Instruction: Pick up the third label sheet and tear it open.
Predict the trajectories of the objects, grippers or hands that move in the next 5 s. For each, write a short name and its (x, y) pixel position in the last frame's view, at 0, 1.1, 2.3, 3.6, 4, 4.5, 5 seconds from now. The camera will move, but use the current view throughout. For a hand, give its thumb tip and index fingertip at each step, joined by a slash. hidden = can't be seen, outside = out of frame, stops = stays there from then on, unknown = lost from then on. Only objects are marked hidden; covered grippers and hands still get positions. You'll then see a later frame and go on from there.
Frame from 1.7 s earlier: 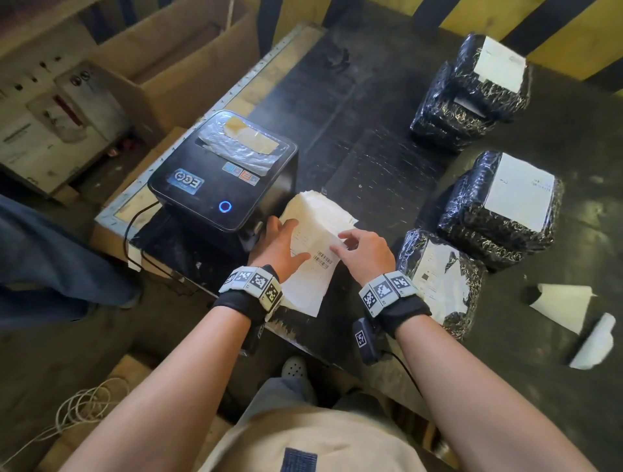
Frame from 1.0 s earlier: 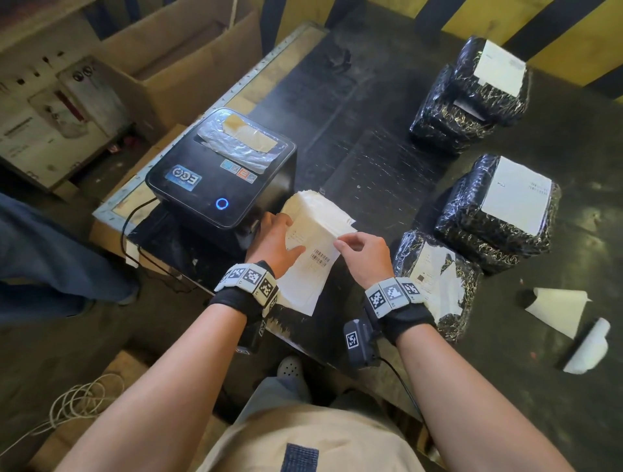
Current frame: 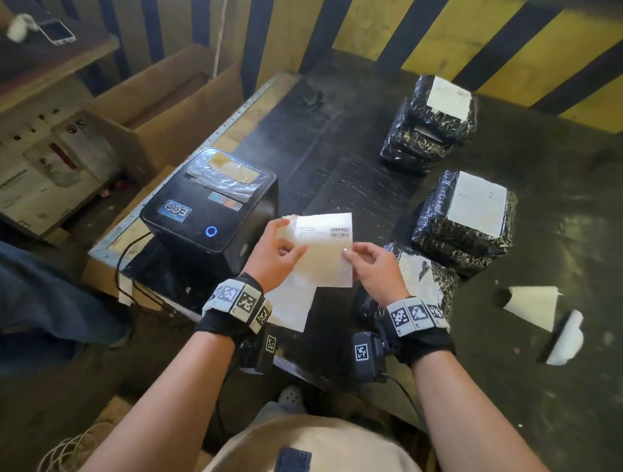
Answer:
white shipping label: (319, 249) (453, 276) (482, 262) (484, 258) (489, 256) (486, 255) (478, 253)
left hand: (306, 244)/(291, 220) (472, 305)/(455, 261) (471, 279)/(470, 257) (472, 274)/(469, 255) (475, 267)/(473, 263) (470, 255)/(463, 252) (470, 250)/(464, 247)
right hand: (345, 249)/(345, 247) (469, 267)/(456, 260) (483, 265)/(468, 261) (484, 265)/(474, 265) (484, 268)/(474, 267) (485, 260)/(471, 262) (483, 250)/(467, 249)

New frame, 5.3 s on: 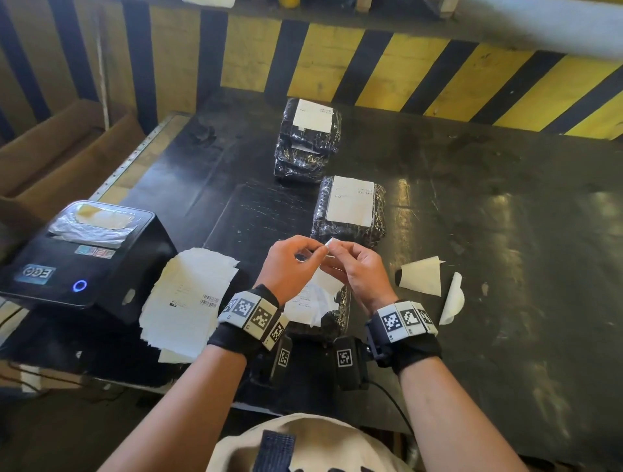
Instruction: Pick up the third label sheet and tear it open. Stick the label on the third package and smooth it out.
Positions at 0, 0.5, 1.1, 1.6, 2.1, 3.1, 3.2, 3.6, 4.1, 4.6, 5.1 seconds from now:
white shipping label: (331, 245) (341, 249) (341, 261) (343, 248) (333, 236) (328, 254) (324, 258) (307, 286) (312, 289) stops
label backing paper: hidden hidden (355, 291) (407, 276) (427, 286) stops
left hand: (323, 245)/(323, 243) (299, 233)/(301, 235) (298, 241)/(300, 245) (303, 225)/(305, 231) (316, 227)/(313, 232) (320, 273)/(317, 266) (321, 284)/(317, 272) (282, 279)/(280, 271) (292, 276)/(292, 276) stops
right hand: (331, 244)/(326, 245) (360, 258)/(362, 257) (376, 272)/(375, 266) (442, 284)/(440, 279) (442, 282)/(440, 280) (338, 252)/(330, 256) (339, 257)/(332, 263) (325, 270)/(321, 271) (331, 280)/(328, 286) (333, 277)/(331, 282) (336, 276)/(335, 282)

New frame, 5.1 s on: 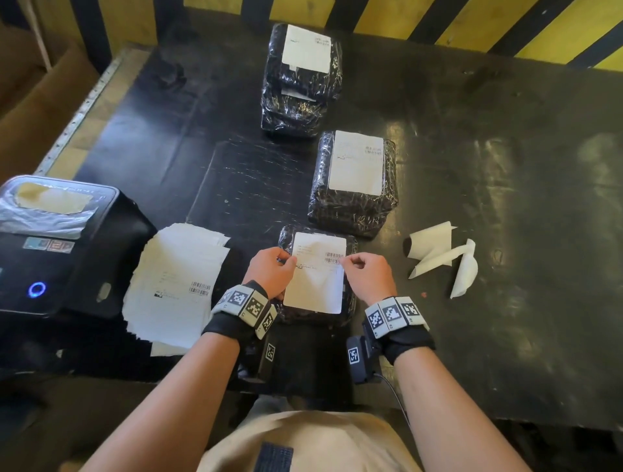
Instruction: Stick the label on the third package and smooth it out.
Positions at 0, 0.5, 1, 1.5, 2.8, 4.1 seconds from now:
left hand: (295, 255)/(292, 261) (297, 254)/(293, 264) (298, 254)/(293, 263) (299, 255)/(293, 264) (299, 253)/(275, 261) (312, 246)/(282, 235)
right hand: (342, 255)/(341, 262) (342, 257)/(339, 264) (342, 257)/(341, 262) (341, 258)/(340, 262) (327, 250)/(352, 229) (329, 243)/(355, 232)

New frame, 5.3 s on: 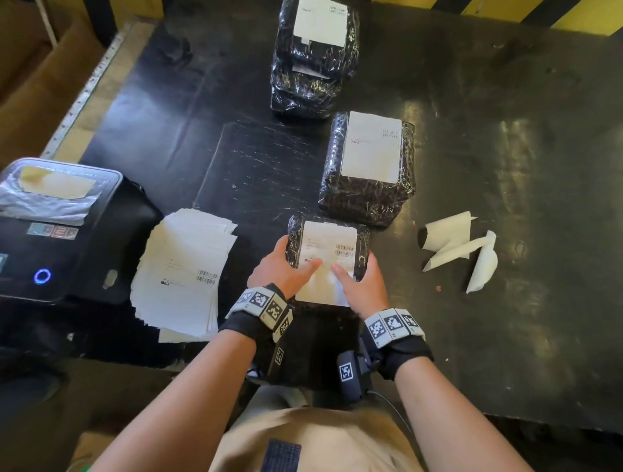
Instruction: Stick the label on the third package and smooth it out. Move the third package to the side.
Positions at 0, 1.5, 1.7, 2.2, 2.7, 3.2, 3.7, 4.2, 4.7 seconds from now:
white shipping label: (326, 263) (326, 262) (327, 262) (323, 260) (320, 256) (320, 257) (319, 257) (307, 267) hidden
black plastic-wrapped package: (326, 265) (327, 265) (327, 265) (324, 263) (320, 260) (321, 262) (319, 260) (308, 272) hidden
left hand: (319, 258)/(293, 236) (312, 268)/(294, 248) (315, 280)/(295, 254) (315, 288)/(294, 254) (302, 290)/(290, 247) (286, 288)/(281, 247) (289, 279)/(278, 257) (262, 309)/(264, 294) unknown
right hand: (329, 262)/(357, 251) (344, 269)/(363, 259) (330, 280)/(362, 267) (329, 292)/(353, 264) (329, 293)/(347, 260) (340, 286)/(350, 259) (337, 266)/(347, 268) (326, 278)/(351, 268) unknown

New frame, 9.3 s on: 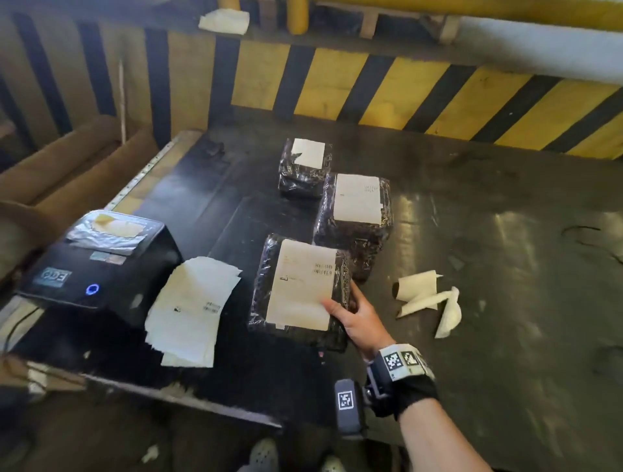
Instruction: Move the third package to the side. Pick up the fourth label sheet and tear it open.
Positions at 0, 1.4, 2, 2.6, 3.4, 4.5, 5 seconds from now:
white shipping label: (195, 306) (195, 306) (195, 306) (195, 306) (217, 308) (260, 286) (299, 290)

